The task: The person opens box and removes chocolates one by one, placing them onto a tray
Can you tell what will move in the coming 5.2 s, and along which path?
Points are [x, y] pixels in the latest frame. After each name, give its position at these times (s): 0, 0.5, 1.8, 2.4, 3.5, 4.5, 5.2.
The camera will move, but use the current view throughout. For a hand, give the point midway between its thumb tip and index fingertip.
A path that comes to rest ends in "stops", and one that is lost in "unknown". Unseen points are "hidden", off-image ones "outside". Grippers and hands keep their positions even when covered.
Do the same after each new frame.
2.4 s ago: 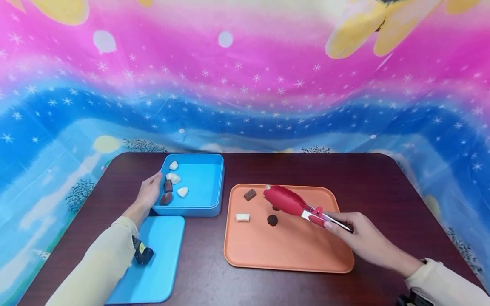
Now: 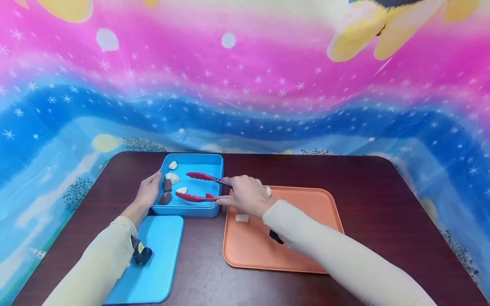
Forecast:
red kitchen tongs: [210, 189] [205, 193] [209, 194] [220, 183] [267, 195] [318, 217] [328, 217]
white triangular chocolate: [181, 190] [177, 193] [179, 187] [188, 171] [231, 177] [279, 197] [292, 200]
right hand: [221, 192] [215, 197] [222, 199] [236, 191] [286, 206] [337, 229] [347, 228]

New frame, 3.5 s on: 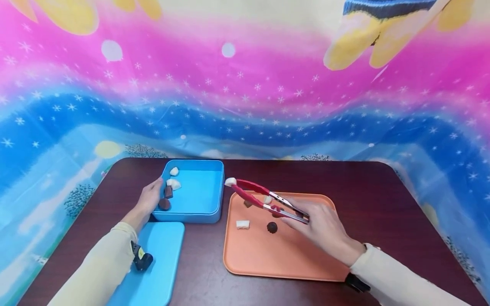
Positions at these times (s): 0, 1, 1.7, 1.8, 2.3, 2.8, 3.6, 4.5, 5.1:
red kitchen tongs: [266, 200] [317, 222] [327, 221] [326, 221] [334, 218] [324, 217] [293, 207] [264, 196] [231, 186]
white triangular chocolate: [230, 181] [278, 201] [291, 205] [291, 205] stops
right hand: [285, 210] [336, 233] [346, 233] [345, 232] [349, 226] [336, 224] [308, 219] [277, 203] [244, 189]

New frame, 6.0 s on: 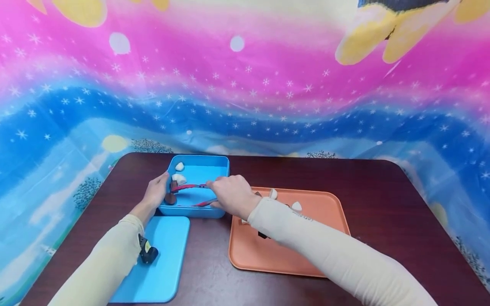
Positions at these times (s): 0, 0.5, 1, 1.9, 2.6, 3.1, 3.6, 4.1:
red kitchen tongs: [204, 195] [196, 193] [196, 196] [205, 193] [230, 189] [254, 197] [277, 205] [292, 213]
dark round chocolate: hidden hidden hidden [173, 195] [193, 181] [216, 184] [238, 189] [251, 197]
right hand: [210, 197] [205, 196] [208, 198] [220, 196] [247, 195] [270, 204] [293, 214] [310, 221]

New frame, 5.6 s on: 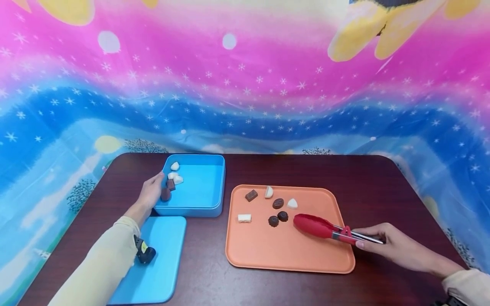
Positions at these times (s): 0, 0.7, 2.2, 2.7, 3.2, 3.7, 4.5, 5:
red kitchen tongs: [335, 232] [328, 211] [294, 191] [276, 193] [256, 189] [231, 189] [209, 183] [205, 180]
right hand: [356, 238] [345, 220] [309, 199] [292, 199] [271, 195] [247, 193] [222, 185] [218, 182]

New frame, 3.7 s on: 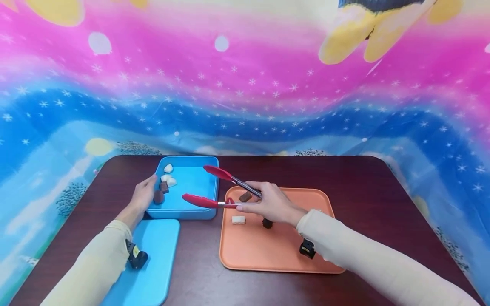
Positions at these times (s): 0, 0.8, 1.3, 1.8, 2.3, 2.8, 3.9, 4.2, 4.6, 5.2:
red kitchen tongs: [225, 190] [203, 184] [199, 182] [197, 184] [197, 187] [198, 186] [216, 182] [224, 183] [233, 185] [254, 196]
white wedge-shaped chocolate: [171, 182] [171, 182] [171, 182] [171, 182] [173, 182] [172, 180] [187, 169] [196, 170] [205, 172] [224, 178]
right hand: [241, 195] [216, 186] [212, 184] [206, 186] [204, 190] [204, 190] [227, 188] [237, 191] [247, 193] [269, 204]

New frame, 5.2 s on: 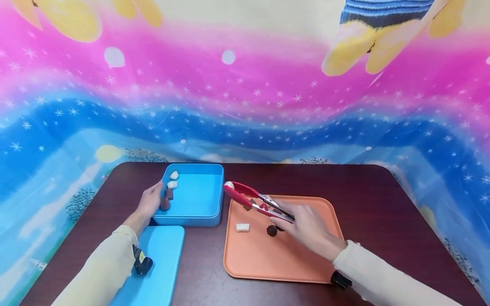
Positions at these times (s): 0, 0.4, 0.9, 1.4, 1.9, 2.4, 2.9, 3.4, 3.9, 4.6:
red kitchen tongs: [259, 202] [275, 212] [292, 218] [310, 223] [324, 227] [335, 233] [330, 247] [333, 241] [326, 229] [302, 216]
white wedge-shaped chocolate: [229, 184] [244, 194] [260, 198] [277, 201] [290, 205] [302, 209] [293, 226] [290, 231] [288, 242] [288, 242]
right hand: [274, 211] [291, 221] [307, 228] [325, 233] [340, 239] [351, 242] [347, 256] [350, 250] [341, 239] [319, 225]

